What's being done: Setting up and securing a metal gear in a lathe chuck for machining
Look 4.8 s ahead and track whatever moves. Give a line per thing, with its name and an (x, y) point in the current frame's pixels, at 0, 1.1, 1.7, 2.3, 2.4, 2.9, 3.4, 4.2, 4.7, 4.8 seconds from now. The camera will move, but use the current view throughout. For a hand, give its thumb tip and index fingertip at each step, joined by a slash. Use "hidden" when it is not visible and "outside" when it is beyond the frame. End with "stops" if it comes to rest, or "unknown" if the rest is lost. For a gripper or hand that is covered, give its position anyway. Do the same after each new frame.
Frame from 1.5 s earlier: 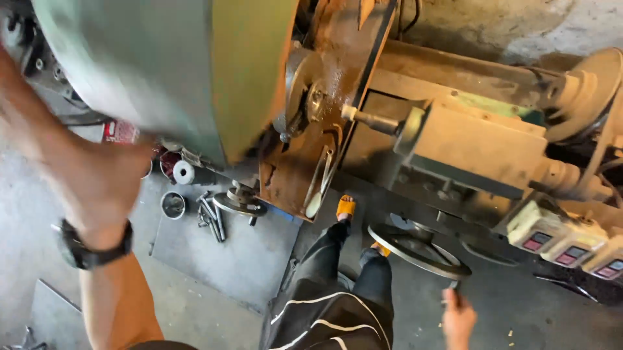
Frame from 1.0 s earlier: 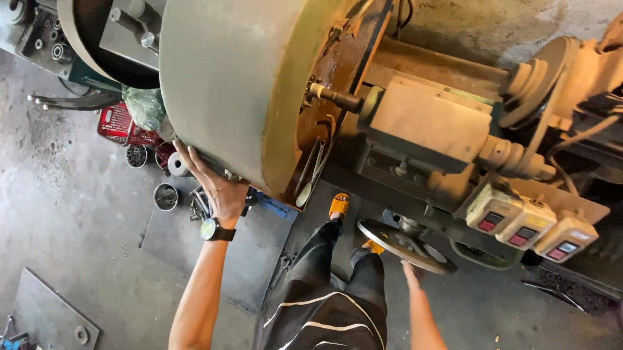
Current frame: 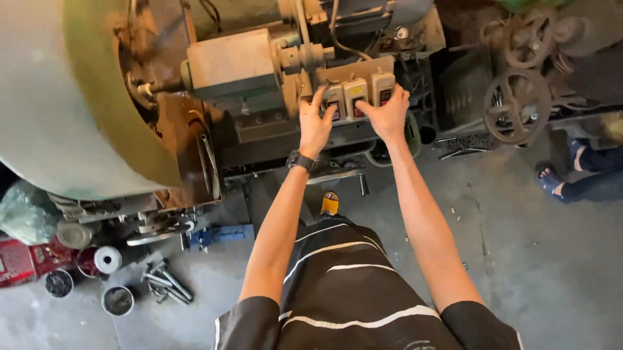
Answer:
large handwheel with crank handle: (331, 176) (321, 176) (330, 173) (327, 174) (327, 174) (327, 174) (324, 176) (320, 177) stops
left hand: (333, 106)/(325, 85) (277, 192)/(272, 180) (160, 238)/(126, 242) (172, 238)/(141, 235) (172, 239)/(141, 235) stops
right hand: (354, 105)/(393, 84) (391, 155)/(390, 161) (360, 187)/(364, 194) (278, 205)/(285, 205) (279, 208)/(284, 206) (358, 191)/(359, 193) (310, 205)/(317, 203) (354, 193)/(355, 194) (341, 199)/(345, 201) (314, 204)/(318, 204)

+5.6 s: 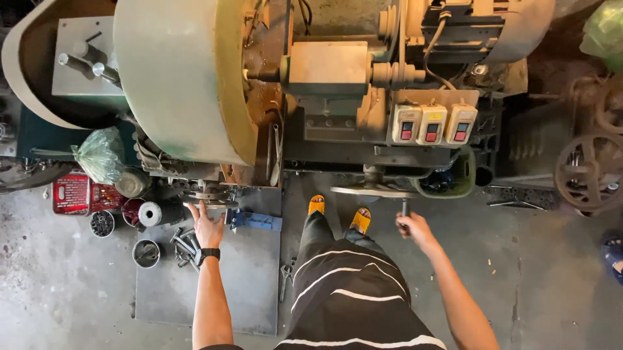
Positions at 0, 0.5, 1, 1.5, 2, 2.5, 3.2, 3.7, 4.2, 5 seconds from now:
large handwheel with crank handle: (375, 192) (364, 191) (364, 191) (364, 191) (364, 191) (364, 191) (369, 180) (384, 201) (362, 184) (373, 193)
dark dirty rag: (156, 156) (156, 156) (156, 156) (156, 156) (156, 156) (156, 156) (156, 156) (156, 156) (156, 156) (143, 141)
left hand: (223, 218)/(201, 202) (266, 230)/(253, 218) (395, 182)/(402, 168) (401, 156)/(414, 138) (410, 159)/(414, 134) (225, 168)/(176, 157) unknown
right hand: (397, 218)/(397, 216) (402, 206)/(404, 217) (447, 180)/(453, 172) (430, 170)/(441, 142) (430, 164)/(439, 137) (400, 220)/(408, 218) (336, 202)/(343, 203) (412, 219)/(417, 227) (340, 209)/(341, 210) (87, 90)/(73, 56)

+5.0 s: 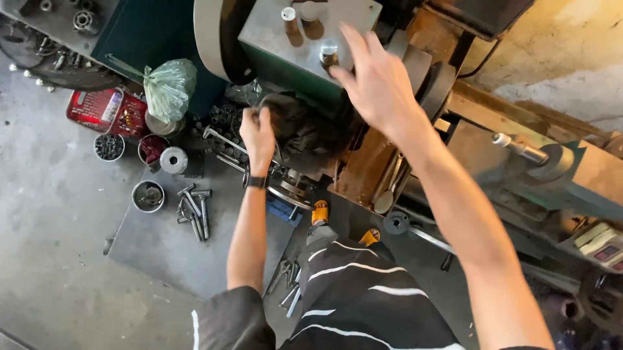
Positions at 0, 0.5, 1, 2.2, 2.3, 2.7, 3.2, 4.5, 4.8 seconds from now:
dark dirty rag: (297, 124) (282, 129) (281, 123) (309, 127) stops
shiny steel cylindrical pin: (329, 52) (312, 99) (296, 141) (379, 199) (384, 203) (428, 187) (454, 162) (449, 106) (444, 110)
small metal gear: (330, 62) (330, 62) (330, 62) (330, 62) (327, 53) (406, 165) (436, 161) (437, 105) (435, 108)
left hand: (264, 110)/(264, 115) (270, 146)/(269, 134) (285, 119)/(284, 122) (328, 68)/(315, 37) (340, 57)/(324, 32) (419, 174)/(427, 149) (477, 145)/(485, 123) (436, 43)/(437, 32) (436, 45)/(442, 35)
right hand: (336, 73)/(347, 32) (307, 100)/(313, 95) (293, 125)/(291, 135) (378, 203)/(377, 193) (381, 208)/(383, 196) (424, 195)/(437, 179) (454, 166)/(459, 154) (451, 106)/(453, 99) (446, 109)/(453, 99)

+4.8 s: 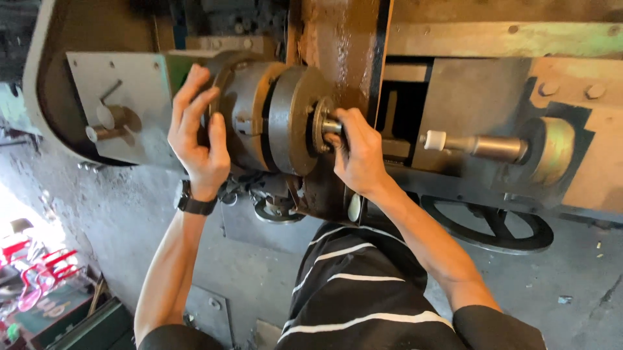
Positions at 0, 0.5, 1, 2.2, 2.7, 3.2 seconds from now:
left hand: (213, 108)/(219, 84) (217, 129)/(184, 94) (214, 126)/(183, 91) (217, 125)/(185, 92) (209, 127)/(176, 105) (211, 132)/(172, 109)
right hand: (331, 126)/(331, 114) (369, 61)/(324, 54) (330, 51)/(293, 62) (334, 61)/(300, 63) (361, 195)/(371, 184) (337, 203)/(359, 198)

